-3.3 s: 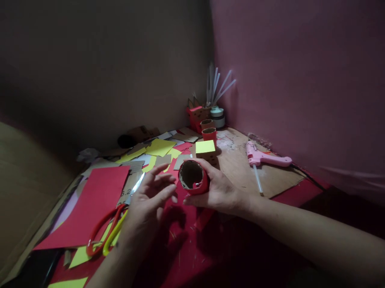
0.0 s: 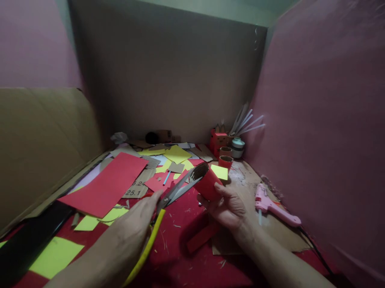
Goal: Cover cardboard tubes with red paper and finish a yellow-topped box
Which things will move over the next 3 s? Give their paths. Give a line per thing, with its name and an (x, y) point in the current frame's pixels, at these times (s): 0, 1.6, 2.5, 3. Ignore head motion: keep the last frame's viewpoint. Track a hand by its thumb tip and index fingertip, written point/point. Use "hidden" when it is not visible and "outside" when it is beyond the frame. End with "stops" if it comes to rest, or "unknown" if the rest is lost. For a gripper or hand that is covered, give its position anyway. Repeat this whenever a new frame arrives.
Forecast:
red paper-covered cardboard tube: (207, 182) (205, 183) (200, 187) (199, 188)
scissors with red and yellow handles: (161, 207) (170, 211) (165, 219) (161, 221)
left hand: (154, 220)/(167, 193) (159, 226)/(169, 201) (153, 238)/(160, 208) (149, 239)/(164, 213)

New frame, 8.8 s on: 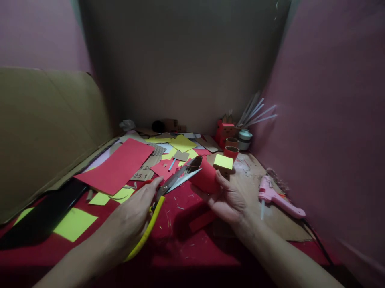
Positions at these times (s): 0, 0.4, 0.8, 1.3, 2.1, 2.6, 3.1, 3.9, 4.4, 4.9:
red paper-covered cardboard tube: (205, 175) (205, 174) (205, 174) (206, 173) (204, 175) (202, 174) (201, 175) (195, 186) (180, 178) (195, 189)
scissors with red and yellow handles: (160, 196) (171, 196) (170, 196) (170, 200) (170, 198) (152, 176) (149, 176) stops
left hand: (154, 203)/(163, 179) (164, 207)/(172, 183) (164, 209)/(171, 188) (162, 215)/(170, 192) (161, 211)/(171, 194) (156, 194)/(150, 175) (153, 179)/(150, 179) (181, 182)/(188, 183) (180, 178)/(182, 168) (193, 190)/(187, 215)
right hand: (218, 171)/(216, 167) (219, 172)/(216, 166) (218, 172)/(214, 166) (214, 174)/(213, 167) (210, 176)/(209, 168) (213, 174)/(214, 169) (211, 174)/(212, 169) (204, 187)/(195, 179) (218, 181)/(216, 167) (195, 227)/(194, 166)

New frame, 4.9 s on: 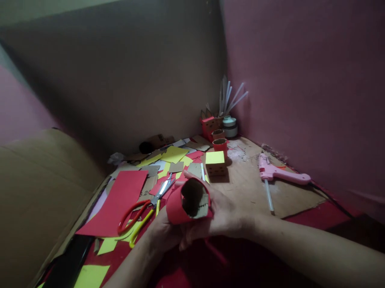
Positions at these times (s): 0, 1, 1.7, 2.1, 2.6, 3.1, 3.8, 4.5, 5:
red paper-covered cardboard tube: (189, 202) (182, 183) (187, 183) (196, 186) (199, 181) (199, 179) (201, 180) (200, 183) (196, 187)
scissors with red and yellow handles: (149, 205) (149, 205) (149, 205) (149, 205) (151, 209) (152, 214) (169, 222) (168, 227) (170, 231)
left hand: (190, 202)/(193, 229) (172, 196)/(170, 196) (176, 196)/(176, 200) (181, 196)/(182, 194) unknown
right hand: (192, 247)/(180, 179) (195, 187)/(195, 179) (198, 192)/(192, 181) (197, 189)/(192, 180) (203, 184)/(202, 174) (206, 180)/(203, 172) (203, 183)/(201, 174) (207, 177)/(201, 172) (204, 182)/(198, 177)

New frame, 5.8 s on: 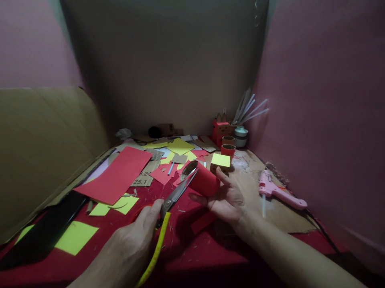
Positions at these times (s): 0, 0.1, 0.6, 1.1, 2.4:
left hand: (151, 229)/(166, 202) (148, 231)/(165, 203) (151, 231)/(163, 199) (152, 231)/(165, 200) (147, 238)/(160, 205)
right hand: (216, 168)/(207, 170) (215, 169)/(207, 171) (208, 176)/(207, 171) stops

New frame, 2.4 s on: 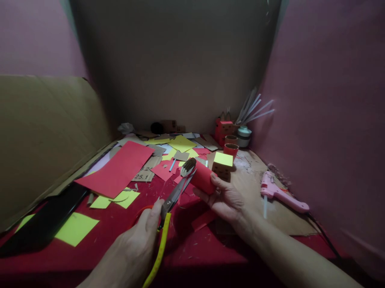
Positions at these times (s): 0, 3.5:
right hand: (210, 175)/(212, 170) (218, 170)/(215, 166)

